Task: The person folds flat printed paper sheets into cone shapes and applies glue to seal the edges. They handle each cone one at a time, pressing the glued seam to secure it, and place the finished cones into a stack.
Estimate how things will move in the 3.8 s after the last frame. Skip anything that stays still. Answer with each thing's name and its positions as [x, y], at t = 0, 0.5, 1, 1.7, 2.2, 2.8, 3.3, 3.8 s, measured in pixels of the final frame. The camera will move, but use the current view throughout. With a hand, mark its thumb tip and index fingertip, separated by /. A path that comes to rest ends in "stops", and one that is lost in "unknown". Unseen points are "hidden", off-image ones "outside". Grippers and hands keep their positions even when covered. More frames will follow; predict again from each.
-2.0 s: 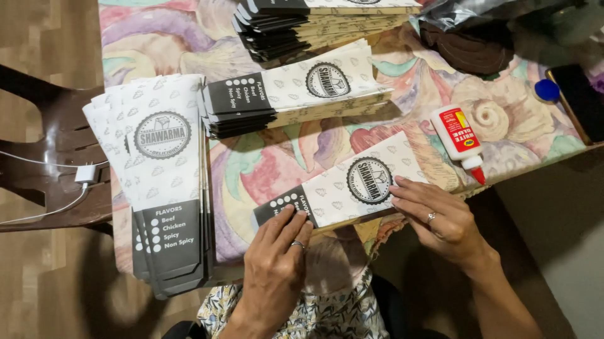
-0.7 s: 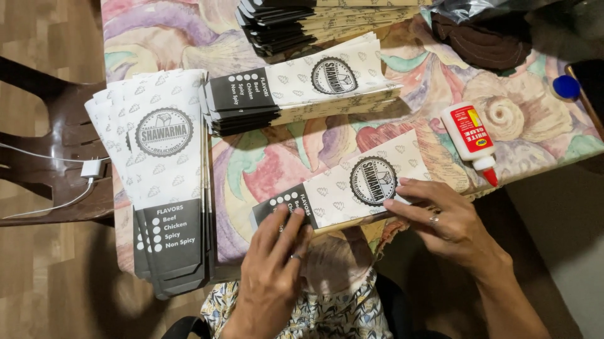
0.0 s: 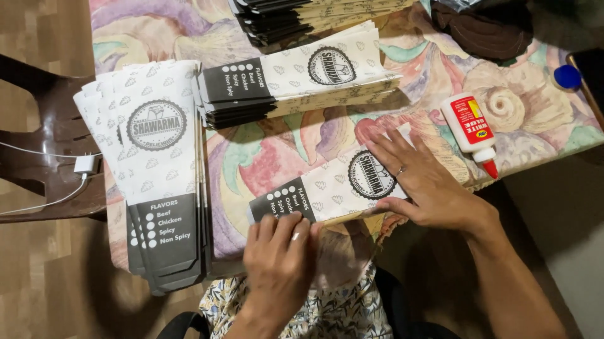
white glue bottle with red nozzle: [470, 129] [470, 129] [470, 129] [470, 129] [470, 129] [470, 129] [470, 131] [493, 132]
left hand: [321, 227]/[307, 223] [294, 236]/[312, 208] [288, 237]/[275, 206] [298, 218]/[277, 202] [314, 210]/[304, 171] [286, 238]/[316, 198] [300, 274]/[315, 206] [306, 204]/[302, 214]
right hand: [376, 204]/[366, 142] [375, 202]/[365, 139] [367, 204]/[384, 125] [372, 189]/[367, 135] [369, 191]/[368, 140] [485, 140]/[499, 118] [470, 142]/[484, 129] [491, 147]/[507, 144]

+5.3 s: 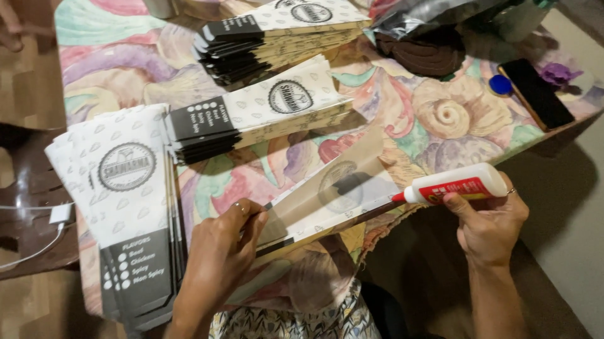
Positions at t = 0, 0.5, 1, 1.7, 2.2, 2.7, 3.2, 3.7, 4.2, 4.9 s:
white glue bottle with red nozzle: [453, 186] [346, 221] [364, 194] [435, 139] stops
printed shawarma paper cone: [321, 198] [326, 191] [327, 188] [317, 196] [316, 199] [317, 198] [316, 198] [317, 199] [314, 200] [323, 210]
left hand: [264, 219]/[259, 226] [263, 212]/[264, 218] [268, 218]/[270, 218] [284, 244]/[284, 240] [267, 265]/[283, 240] [276, 265]/[282, 239] [275, 266]/[282, 239] [273, 262]/[293, 236] [254, 289]/[268, 245] [294, 243]/[294, 228]
right hand: [446, 193]/[472, 180] [340, 232]/[363, 216] [370, 206]/[394, 170] [384, 188]/[382, 190] [344, 216]/[346, 210] [344, 222]/[339, 218] [378, 203]/[379, 198] [374, 205]/[375, 196] [344, 189]/[348, 146] [363, 156]/[364, 131]

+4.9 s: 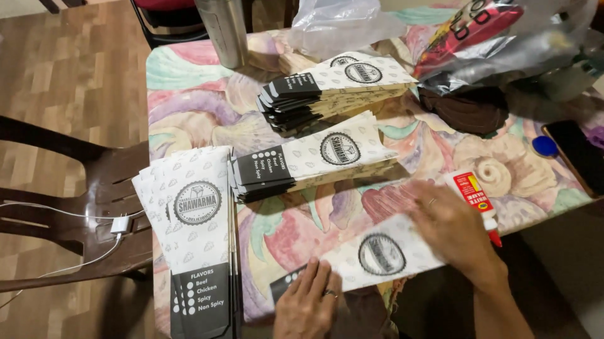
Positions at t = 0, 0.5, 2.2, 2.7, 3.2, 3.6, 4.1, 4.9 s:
printed shawarma paper cone: [363, 259] [316, 154] [324, 168] [324, 168] [324, 168] [324, 168] [324, 168] [320, 160]
printed shawarma paper cone: hidden [182, 247] [351, 243] [365, 248] [358, 249] [348, 255] [359, 250] [359, 250]
stack of flat printed paper sheets: [194, 240] [194, 240] [194, 240] [194, 240] [194, 240] [194, 240] [208, 260] [205, 253]
left hand: [335, 288]/[337, 274] [154, 297]/[128, 285] [335, 285]/[334, 262] unknown
right hand: [405, 213]/[407, 189] [353, 184]/[342, 158] [426, 253]/[421, 244] [431, 253]/[426, 238] [454, 267]/[456, 258] [430, 284]/[436, 270] [246, 280]/[231, 240] [332, 171]/[307, 131]

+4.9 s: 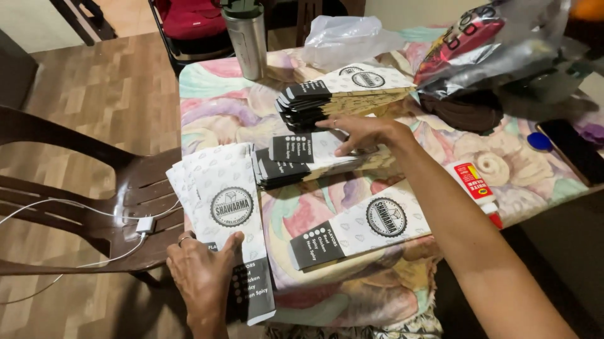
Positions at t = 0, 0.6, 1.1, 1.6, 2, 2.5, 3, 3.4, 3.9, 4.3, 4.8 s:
white glue bottle with red nozzle: [475, 186] [475, 186] [475, 186] [475, 186] [475, 186] [475, 186] [475, 186] [494, 191] [498, 190] [501, 191] [551, 152]
printed shawarma paper cone: [327, 146] [326, 156] [360, 141] [408, 124] [416, 121] [432, 114] stops
printed shawarma paper cone: [363, 229] [363, 229] [363, 229] [363, 229] [363, 229] [360, 221] [354, 221] [415, 177] [423, 172] [411, 180] [448, 194]
stack of flat printed paper sheets: [226, 226] [223, 228] [220, 226] [216, 224] [214, 223] [221, 219] [291, 193] [340, 180] [341, 194] stops
stack of folded paper cones: [326, 158] [326, 165] [357, 152] [406, 133] [415, 131] [428, 122] stops
right hand: [338, 156]/[315, 123] [330, 165]/[319, 132] [364, 154]/[349, 129] [415, 128]/[393, 109] [426, 126]/[408, 103] [402, 210]/[382, 181] [407, 201]/[400, 188] [474, 178]/[457, 157] [476, 173]/[460, 155] [514, 205]/[495, 171] [541, 169]/[553, 156]

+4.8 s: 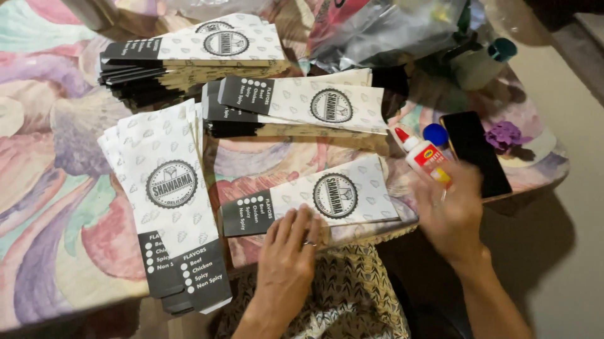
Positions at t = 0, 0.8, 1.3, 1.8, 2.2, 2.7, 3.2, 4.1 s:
printed shawarma paper cone: [311, 201] [320, 206] [319, 205] [319, 206] [319, 206] [319, 207] [316, 206] [322, 208]
left hand: [300, 249]/[316, 215] [286, 251]/[300, 227] [283, 249]/[298, 225] [288, 243]/[302, 226] [294, 246]/[302, 236] [282, 247]/[302, 231] [299, 255]/[299, 229] [273, 230]/[262, 222]
right hand: [409, 184]/[421, 171] [393, 222]/[387, 212] [394, 224]/[387, 212] [392, 225]/[386, 213] [384, 226]/[383, 219] [384, 224]/[385, 219] [354, 226]/[337, 193] [354, 227]/[339, 171]

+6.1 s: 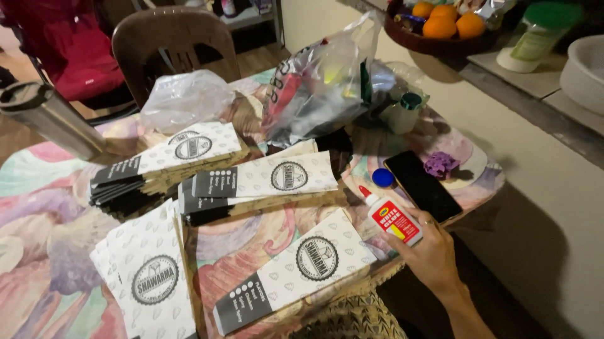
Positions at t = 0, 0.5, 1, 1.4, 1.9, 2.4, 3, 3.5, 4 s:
white glue bottle with red nozzle: [393, 218] [422, 233] [462, 244] [441, 248] [396, 258] [417, 242] [286, 296] [332, 290] [393, 293]
printed shawarma paper cone: [294, 273] [294, 273] [294, 273] [296, 272] [298, 272] [303, 265] [301, 252] [297, 268] [301, 269]
right hand: [387, 237]/[408, 212] [417, 245]/[430, 228] [486, 250]/[477, 234] [458, 257]/[458, 239] [404, 266]/[411, 248] [423, 245]/[438, 230] [292, 304]/[298, 289] [352, 291]/[345, 277] [407, 284]/[394, 256]

